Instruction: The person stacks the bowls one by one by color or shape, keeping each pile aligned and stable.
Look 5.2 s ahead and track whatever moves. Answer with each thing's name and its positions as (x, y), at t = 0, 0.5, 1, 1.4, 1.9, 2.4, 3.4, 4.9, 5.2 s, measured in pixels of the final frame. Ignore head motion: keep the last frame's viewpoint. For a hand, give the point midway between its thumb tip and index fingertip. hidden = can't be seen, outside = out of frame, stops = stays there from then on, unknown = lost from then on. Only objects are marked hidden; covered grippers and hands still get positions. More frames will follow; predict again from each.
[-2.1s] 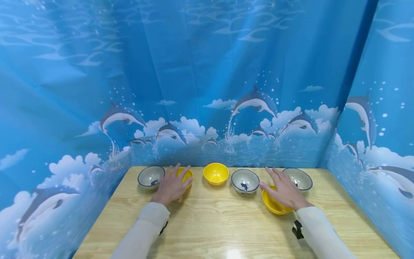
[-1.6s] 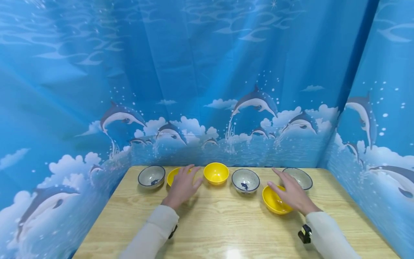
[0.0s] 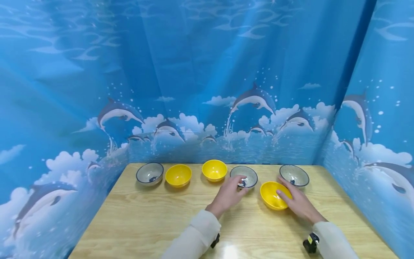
yellow plastic bowl: (275, 196) (275, 196) (275, 196) (276, 196) (276, 197) (271, 199) (249, 208) (235, 222) (236, 222)
left hand: (247, 183) (257, 187) (261, 191) (263, 191) (262, 190) (258, 193) (235, 200) (222, 212) (223, 211)
right hand: (276, 184) (279, 185) (282, 189) (283, 190) (283, 191) (281, 194) (260, 202) (246, 213) (246, 213)

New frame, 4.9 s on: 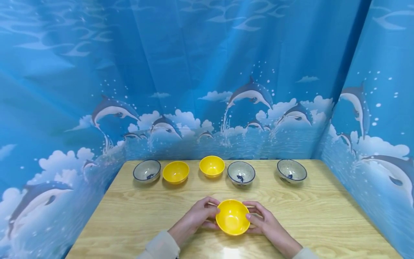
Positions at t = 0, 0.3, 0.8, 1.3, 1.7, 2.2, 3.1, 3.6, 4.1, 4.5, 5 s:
yellow plastic bowl: (212, 166) (212, 166) (212, 166) (212, 166) (212, 166) (212, 167) (212, 166) (214, 170) (214, 172) (214, 175) (214, 180)
left hand: (220, 208) (220, 207) (212, 190) (206, 178) (203, 172) (202, 166) (202, 165) (202, 168) (201, 168) (202, 169) (204, 172)

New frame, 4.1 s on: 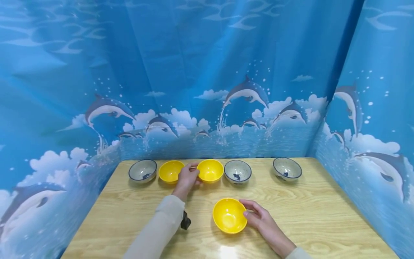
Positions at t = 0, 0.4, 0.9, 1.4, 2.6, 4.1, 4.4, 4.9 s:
yellow plastic bowl: (230, 216) (231, 216) (230, 216) (230, 217) (230, 225) stops
yellow plastic bowl: (210, 171) (210, 174) (210, 179) (214, 186) (225, 206) (230, 214) stops
left hand: (198, 167) (199, 168) (200, 171) (204, 176) (217, 193) (221, 202) (221, 201) (209, 187)

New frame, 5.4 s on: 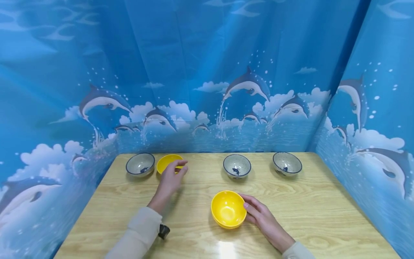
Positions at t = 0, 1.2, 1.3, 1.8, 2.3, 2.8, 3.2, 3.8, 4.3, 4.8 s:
yellow plastic bowl: (168, 163) (171, 166) (171, 166) (173, 165) (175, 166) (178, 168) (186, 171) (205, 177) (215, 185) (225, 196)
left hand: (186, 164) (164, 162) (164, 162) (163, 163) (162, 164) (165, 166) (174, 166) (194, 170) (206, 175) (217, 184)

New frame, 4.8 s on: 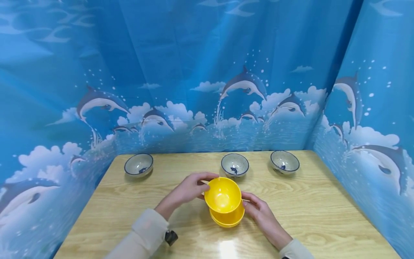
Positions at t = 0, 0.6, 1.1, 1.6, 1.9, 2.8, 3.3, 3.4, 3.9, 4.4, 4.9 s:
yellow plastic bowl: (227, 222) (227, 225) (227, 226) (227, 225) (227, 225) (227, 225) (220, 226) (218, 227) (205, 229) (191, 232) (179, 233)
yellow plastic bowl: (227, 217) (227, 217) (227, 217) (227, 217) (227, 217) (225, 219) (219, 220) (217, 221) (205, 224) (191, 226) (179, 227)
yellow plastic bowl: (223, 195) (226, 203) (227, 205) (227, 205) (227, 205) (227, 205) (220, 207) (218, 208) (205, 210) (191, 212) (179, 213)
left hand: (215, 183) (220, 189) (219, 192) (219, 192) (218, 191) (218, 192) (212, 193) (210, 194) (197, 195) (184, 197) (175, 196)
right hand: (239, 197) (239, 197) (240, 198) (240, 197) (240, 197) (241, 198) (234, 201) (232, 201) (219, 203) (205, 204) (194, 204)

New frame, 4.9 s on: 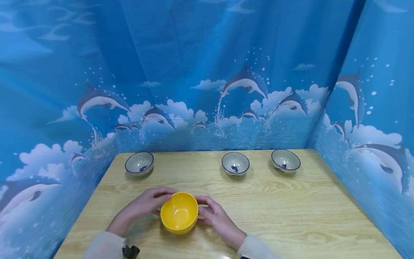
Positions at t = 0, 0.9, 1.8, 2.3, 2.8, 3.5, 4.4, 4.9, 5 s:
blue-rimmed ceramic bowl: (235, 163) (235, 163) (235, 163) (235, 163) (235, 163) (235, 163) (239, 171) (242, 181) (241, 184)
right hand: (195, 203) (220, 186) (244, 159) (250, 154) (252, 156) (246, 161) (251, 169) (254, 177) (254, 179)

